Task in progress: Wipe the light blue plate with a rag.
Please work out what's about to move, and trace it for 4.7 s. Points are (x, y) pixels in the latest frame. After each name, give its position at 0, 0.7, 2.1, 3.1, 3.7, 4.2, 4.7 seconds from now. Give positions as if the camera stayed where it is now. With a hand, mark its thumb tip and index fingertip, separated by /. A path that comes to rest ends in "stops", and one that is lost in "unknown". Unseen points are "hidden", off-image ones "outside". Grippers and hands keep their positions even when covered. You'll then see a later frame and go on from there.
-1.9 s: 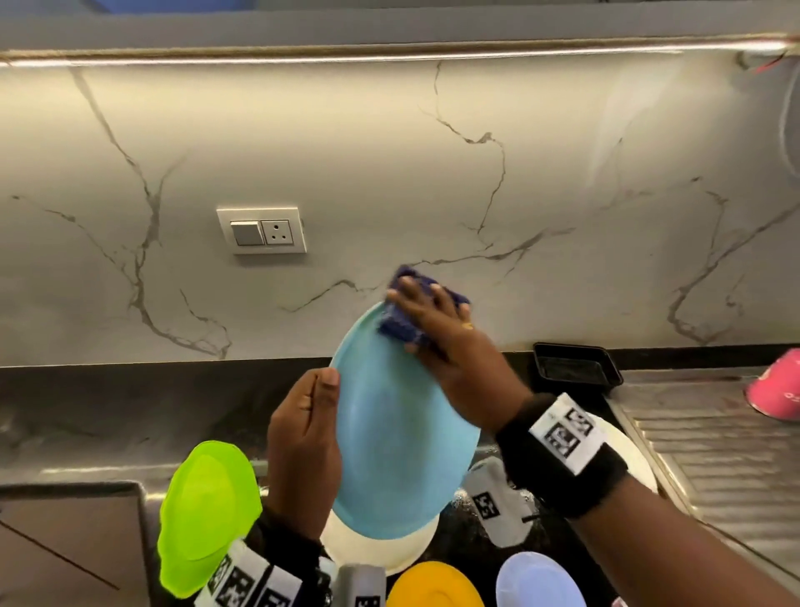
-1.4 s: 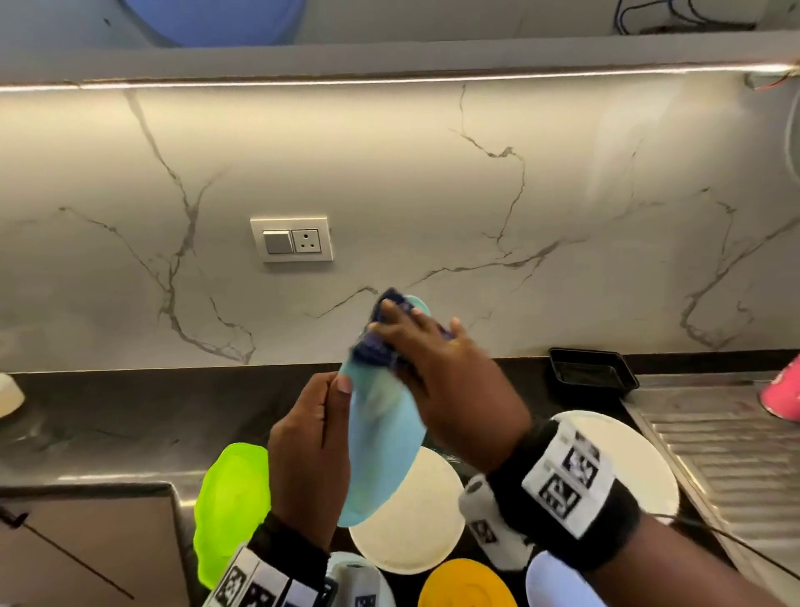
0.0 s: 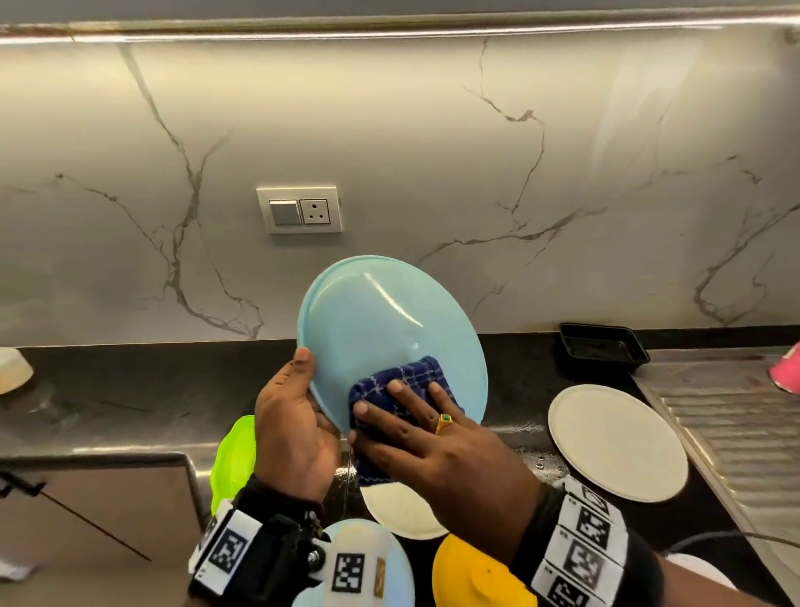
large light blue plate: (391, 348) (396, 360) (453, 374) (461, 335) (453, 332) (465, 339) (518, 370)
dark blue checkered rag: (398, 407) (500, 325) (440, 314) (456, 375) (513, 380) (526, 379) (564, 405)
left hand: (306, 347)/(342, 339) (285, 350)/(318, 335) (369, 338)/(390, 354) (364, 327)/(391, 325) (361, 335)/(389, 323) (379, 347)/(400, 338) (504, 399)/(491, 401)
right hand: (406, 464)/(360, 437) (499, 332)/(490, 290) (427, 348)/(402, 296) (453, 420)/(413, 373) (502, 425)/(479, 376) (518, 422)/(494, 380) (594, 352)/(547, 356)

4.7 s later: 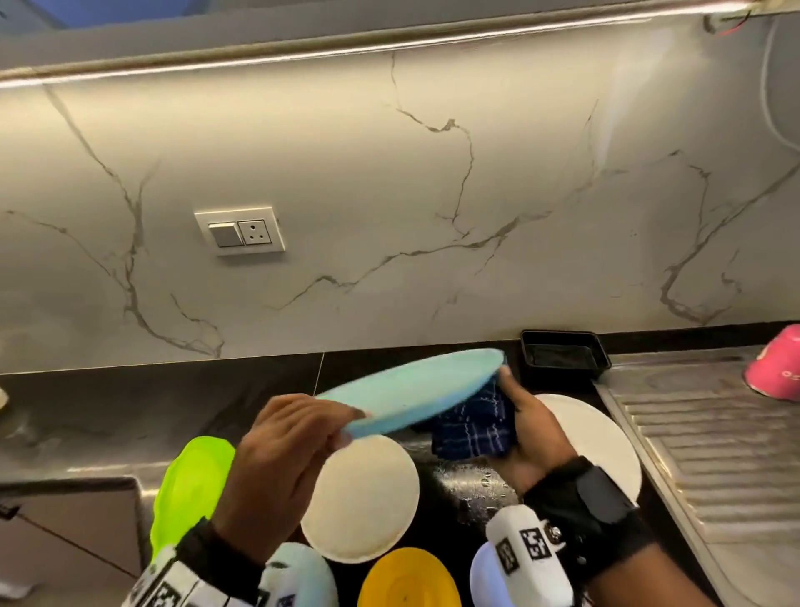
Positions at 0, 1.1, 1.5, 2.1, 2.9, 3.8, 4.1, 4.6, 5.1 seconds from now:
large light blue plate: (406, 392) (319, 532) (347, 516) (382, 483) (373, 439) (363, 437) (360, 438) (376, 413) (356, 398)
dark blue checkered rag: (474, 423) (474, 508) (329, 518) (347, 448) (405, 331) (384, 313) (328, 390) (329, 440) (354, 475)
left hand: (346, 430)/(359, 428) (224, 485)/(254, 459) (264, 469)/(281, 438) (277, 425)/(314, 395) (314, 405)/(316, 358) (296, 405)/(306, 361) (256, 408)/(292, 362) (267, 405)/(312, 389) (250, 400)/(289, 385)
right hand: (503, 367)/(460, 372) (469, 478)/(474, 460) (312, 570)/(299, 500) (356, 502)/(305, 445) (396, 367)/(391, 310) (373, 353)/(369, 292) (334, 436)/(292, 379) (331, 490)/(272, 450) (380, 518)/(310, 491)

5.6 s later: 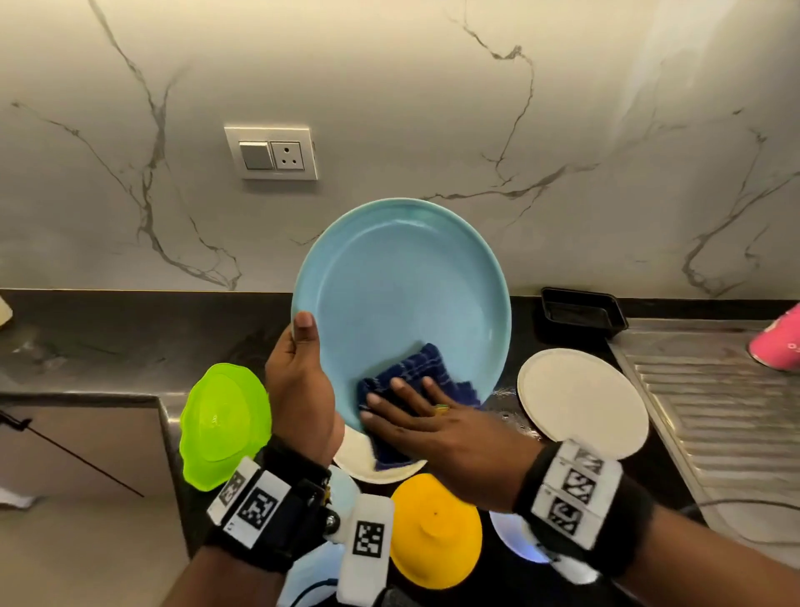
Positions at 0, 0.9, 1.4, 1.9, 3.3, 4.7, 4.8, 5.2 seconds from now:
large light blue plate: (401, 315) (358, 308) (367, 310) (404, 353) (425, 340) (416, 367) (403, 363) (421, 341)
dark blue checkered rag: (411, 399) (415, 401) (377, 375) (374, 303) (394, 342) (427, 415) (468, 392) (402, 359)
left hand: (300, 316)/(330, 306) (251, 317)/(282, 310) (262, 298)/(297, 310) (305, 305)/(341, 311) (325, 293)/(352, 320) (317, 321)/(344, 332) (314, 319)/(341, 330) (334, 288)/(354, 315)
right hand: (434, 438)/(369, 409) (426, 441)/(377, 406) (398, 424)/(338, 369) (378, 351)/(328, 294) (398, 405)/(341, 351) (444, 459)/(387, 431) (477, 424)/(431, 388) (424, 406)/(362, 365)

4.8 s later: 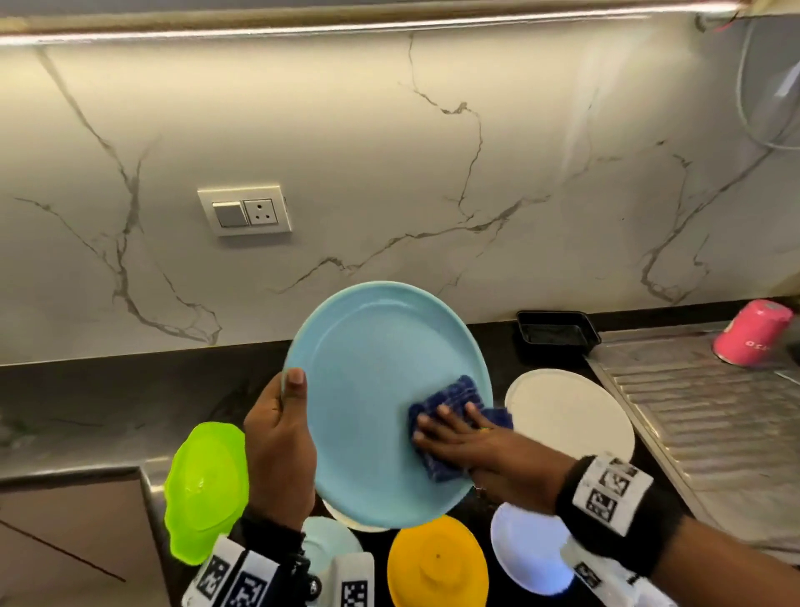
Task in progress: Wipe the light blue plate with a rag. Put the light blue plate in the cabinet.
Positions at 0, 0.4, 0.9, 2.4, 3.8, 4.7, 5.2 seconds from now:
large light blue plate: (388, 404) (402, 381) (410, 397) (331, 410) (416, 407) (360, 291) outside
dark blue checkered rag: (454, 426) (387, 400) (381, 353) (319, 446) (552, 323) (516, 279) hidden
left hand: (296, 372)/(324, 378) (314, 339)/(335, 363) (325, 351)/(353, 361) (239, 378)/(262, 386) (346, 384)/(356, 389) (214, 291)/(225, 275) outside
right hand: (466, 457)/(418, 425) (413, 445)/(347, 411) (389, 398)/(342, 342) (340, 511)/(276, 462) (566, 323)/(541, 311) (475, 238)/(469, 248) outside

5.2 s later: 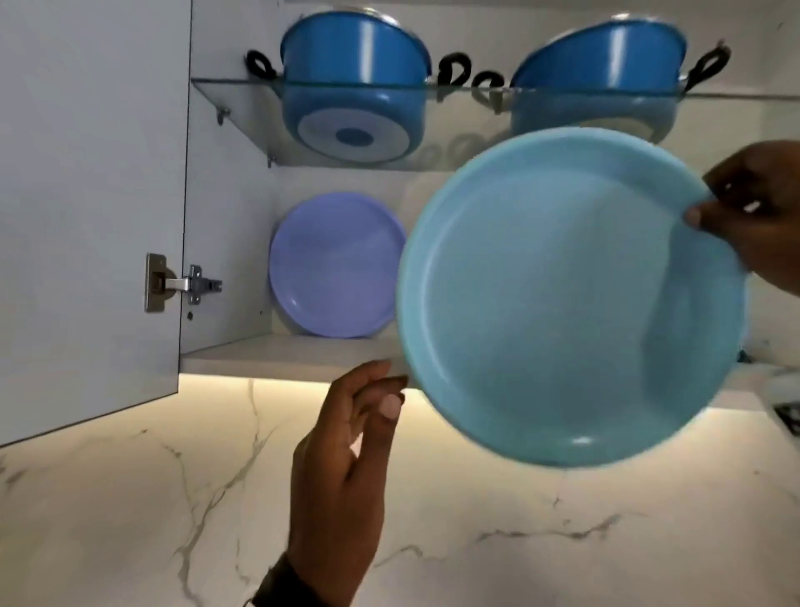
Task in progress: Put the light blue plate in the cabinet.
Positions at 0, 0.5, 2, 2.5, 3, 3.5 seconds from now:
large light blue plate: (571, 297) (521, 261) (486, 277) (486, 275) (483, 275) hidden
left hand: (392, 406)/(395, 372) (436, 404)/(433, 372) (444, 400)/(443, 373) (443, 393)/(438, 378) (415, 471)/(423, 449) outside
right hand: (681, 217)/(704, 221) (578, 194)/(581, 181) (500, 308)/(455, 240) (497, 304)/(460, 231) (470, 274)/(485, 252) outside

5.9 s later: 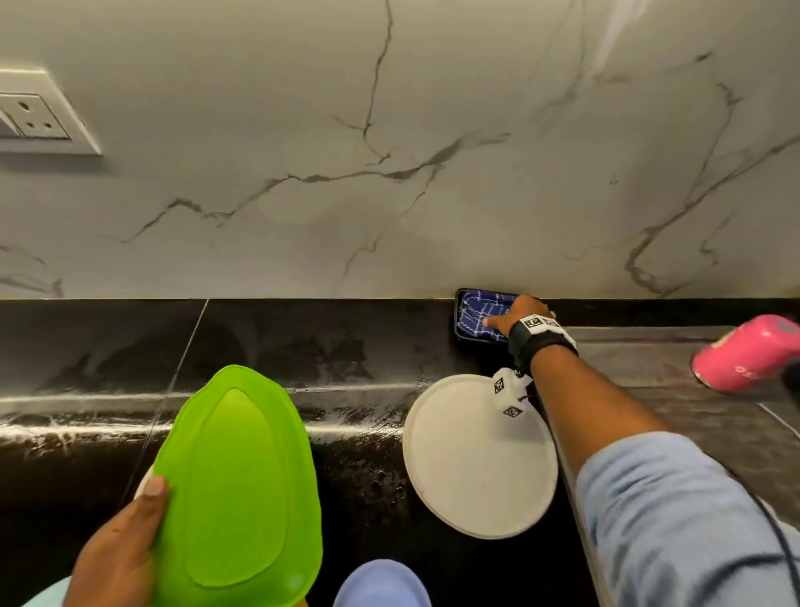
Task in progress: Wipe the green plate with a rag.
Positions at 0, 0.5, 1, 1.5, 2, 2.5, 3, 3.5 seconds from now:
dark blue checkered rag: (484, 314) (475, 313) (480, 302) (462, 353) (102, 401) outside outside outside
green leaf-shaped plate: (238, 492) (233, 492) (230, 486) (207, 482) (49, 578) outside outside outside
left hand: (158, 466)/(186, 470) (157, 469)/(189, 474) (156, 484)/(194, 465) (113, 478)/(167, 445) outside/(32, 509) outside outside outside
right hand: (483, 322)/(514, 316) (486, 307)/(490, 294) (496, 303)/(500, 305) (499, 315)/(461, 321) (136, 461)/(91, 373) outside outside outside

